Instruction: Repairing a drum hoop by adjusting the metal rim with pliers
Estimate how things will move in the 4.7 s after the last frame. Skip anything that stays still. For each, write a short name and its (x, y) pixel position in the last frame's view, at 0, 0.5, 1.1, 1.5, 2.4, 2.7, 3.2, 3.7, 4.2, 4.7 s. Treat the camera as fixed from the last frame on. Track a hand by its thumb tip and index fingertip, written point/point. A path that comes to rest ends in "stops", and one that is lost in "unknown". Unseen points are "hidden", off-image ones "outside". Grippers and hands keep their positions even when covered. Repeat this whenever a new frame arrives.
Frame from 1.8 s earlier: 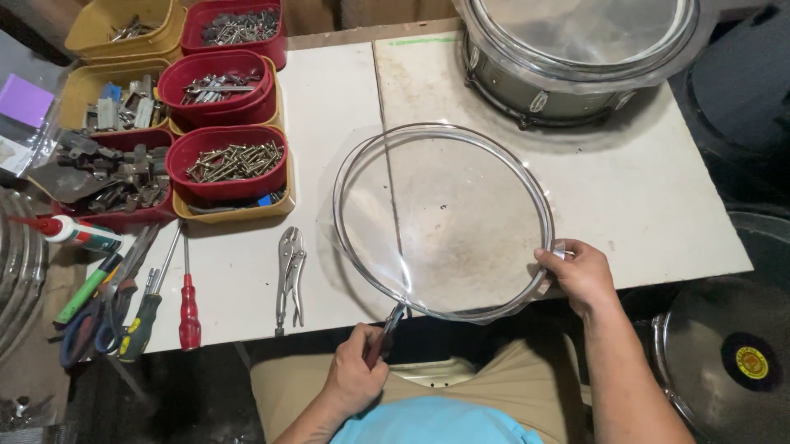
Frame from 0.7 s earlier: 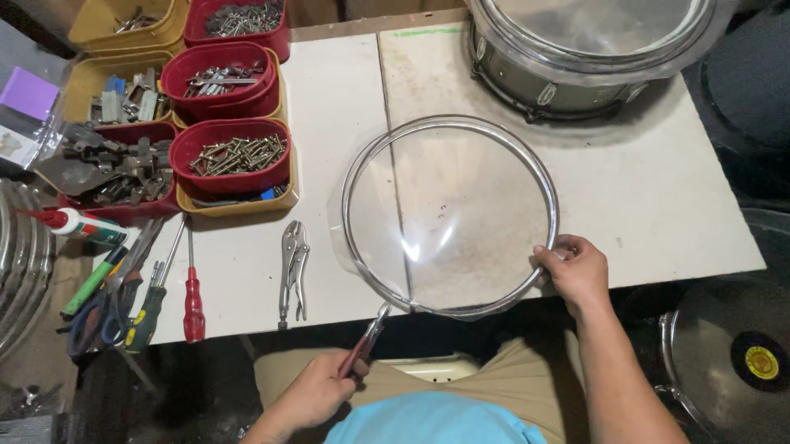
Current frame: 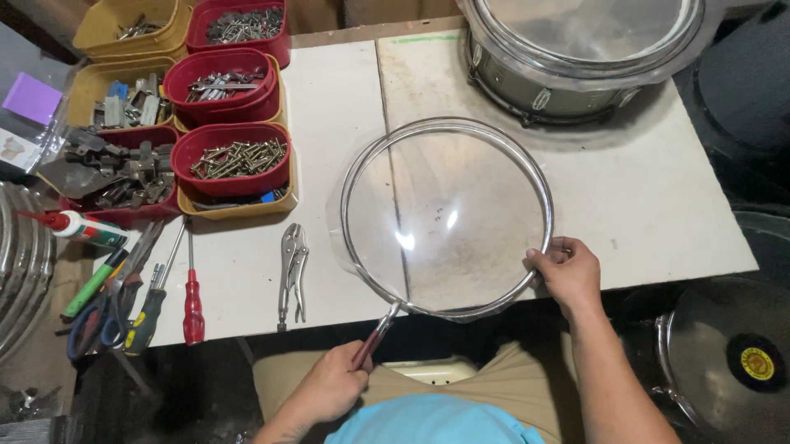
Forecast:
metal drum hoop with clear film: (447, 218) (447, 218) (443, 217) (456, 230) (470, 237) (474, 236) (480, 230) (467, 232) (438, 231) (424, 232)
red-handled pliers: (377, 335) (370, 340) (259, 289) (251, 266) (266, 260) (266, 260) (256, 258) (221, 270) stops
silver locking pliers: (293, 273) (293, 273) (291, 263) (296, 265) (294, 266) (294, 266) (310, 248) (241, 302) (257, 273) (257, 273)
left hand: (356, 376)/(364, 374) (353, 383)/(360, 378) (268, 314)/(254, 317) (263, 300)/(240, 283) (349, 277)/(342, 265) (384, 277)/(364, 258) (320, 263)/(331, 243) (273, 248)/(267, 223) (356, 314)/(357, 296) (330, 312)/(331, 295)
right hand: (530, 250)/(549, 243) (530, 250)/(548, 244) (538, 244)/(543, 246) (551, 260)/(550, 260) (567, 269)/(571, 266) (571, 280)/(582, 275) (565, 284)/(576, 275) (539, 294)/(562, 283) (482, 309)/(491, 322) (547, 288)/(552, 295)

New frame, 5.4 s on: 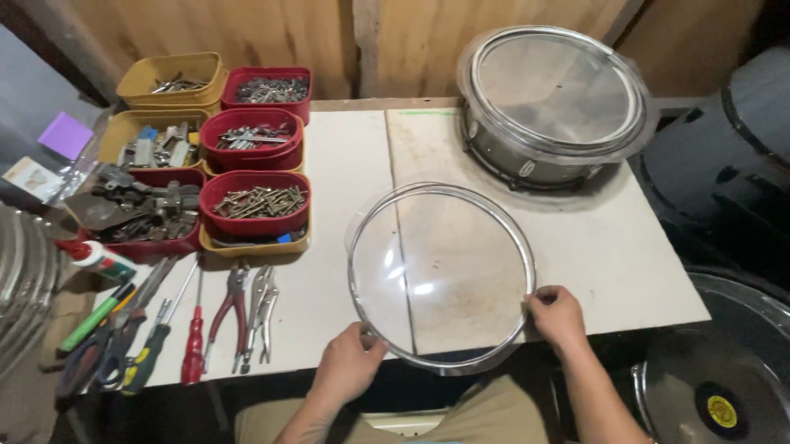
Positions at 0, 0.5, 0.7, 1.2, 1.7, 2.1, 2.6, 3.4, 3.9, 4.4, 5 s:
metal drum hoop with clear film: (442, 276) (445, 254) (444, 256) (446, 252) (447, 251) (446, 252) (443, 255) (438, 261) (435, 265) (423, 281) (420, 281)
left hand: (384, 343)/(373, 331) (358, 305)/(341, 288) (350, 298)/(335, 286) (359, 258)/(340, 252) (361, 266)/(351, 263) (361, 277)/(343, 267) (387, 330)/(383, 322) (362, 338)/(334, 315) (427, 373)/(429, 383) (411, 360)/(407, 375) (409, 358)/(409, 374)
right hand: (528, 297)/(537, 297) (505, 322)/(516, 319) (513, 322)/(520, 318) (516, 320)/(516, 320) (507, 312)/(511, 312) (504, 308)/(512, 307) (526, 269)/(538, 269) (483, 340)/(488, 348) (480, 330)/(475, 340) (429, 370)/(417, 384) (450, 352)/(452, 365)

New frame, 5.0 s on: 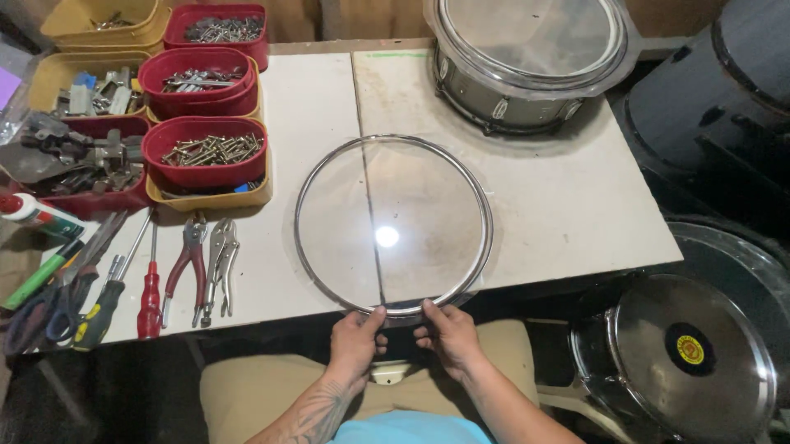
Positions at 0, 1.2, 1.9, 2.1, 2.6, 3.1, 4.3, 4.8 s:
metal drum hoop with clear film: (394, 227) (418, 240) (395, 228) (395, 228) (394, 229) (404, 224) (376, 230) (374, 229)
left hand: (383, 306)/(382, 322) (328, 288)/(335, 292) (332, 289)/(331, 290) (332, 288)/(331, 288) (331, 290)/(329, 290) (338, 289)/(339, 286) (358, 310)/(358, 315) (357, 312)/(358, 329)
right hand: (425, 301)/(428, 314) (487, 291)/(474, 290) (481, 268)/(472, 270) (479, 268)/(473, 269) (477, 271)/(470, 273) (477, 276)/(473, 276) (413, 305)/(409, 310) (408, 308)/(403, 314)

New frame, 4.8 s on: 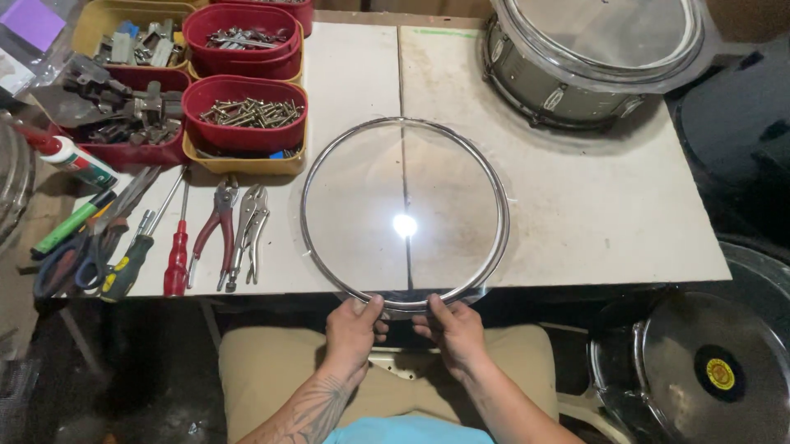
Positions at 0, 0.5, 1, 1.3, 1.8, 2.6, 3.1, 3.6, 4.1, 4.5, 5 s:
left hand: (379, 296)/(379, 314) (380, 297)/(380, 313) (380, 296)/(378, 312) (379, 296)/(378, 312) (380, 296)/(378, 311) (386, 333)/(395, 316) (406, 305)/(404, 310) (402, 300)/(402, 314) (403, 298)/(408, 317) (403, 297)/(404, 320) (405, 297)/(406, 323)
right hand: (432, 297)/(425, 303) (432, 294)/(424, 305) (431, 296)/(427, 307) (424, 300)/(420, 315) (416, 301)/(413, 316) (422, 299)/(424, 318) (422, 298)/(423, 310) (425, 294)/(419, 309) (418, 299)/(419, 307) (418, 306)/(417, 312) (417, 302)/(417, 327)

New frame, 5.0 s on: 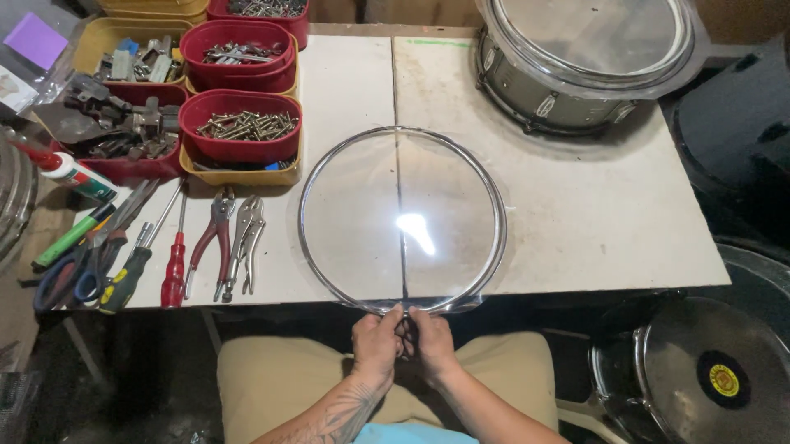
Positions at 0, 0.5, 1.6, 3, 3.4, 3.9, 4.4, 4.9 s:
metal drum hoop with clear film: (402, 221) (404, 219) (407, 218) (419, 215) stops
red-handled pliers: (216, 236) (216, 236) (216, 236) (216, 236) (214, 224) (208, 218) (336, 328) (376, 347)
left hand: (399, 304)/(401, 330) (398, 307)/(400, 327) (398, 303)/(392, 323) (280, 285)/(278, 273) (219, 246)/(206, 230) (214, 226)/(201, 239) (330, 363)/(347, 356) (368, 383)/(390, 368)
right hand: (412, 308)/(412, 333) (412, 308)/(410, 322) (412, 299)/(414, 319) (421, 297)/(426, 314) (420, 297)/(424, 317) (416, 293)/(419, 309) stops

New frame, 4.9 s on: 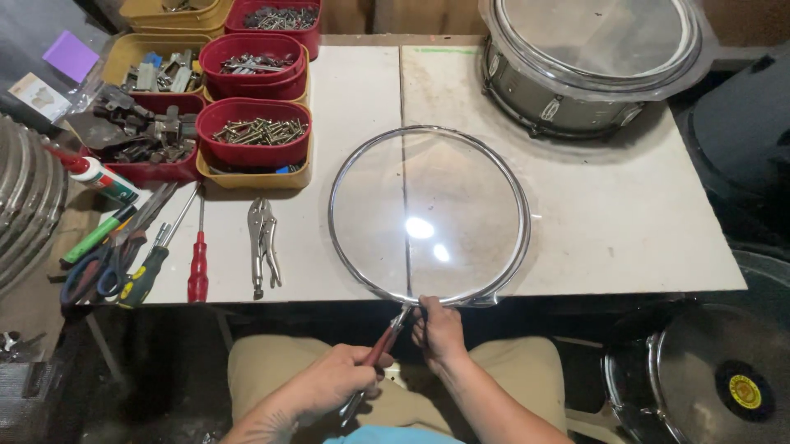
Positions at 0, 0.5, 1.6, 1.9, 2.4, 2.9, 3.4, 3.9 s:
left hand: (372, 380)/(395, 368) (384, 375)/(394, 367) (379, 382)/(389, 369) (380, 383)/(390, 371) (379, 379)/(396, 376) (388, 372)/(385, 370) (388, 372)/(387, 375) (367, 378)/(371, 375)

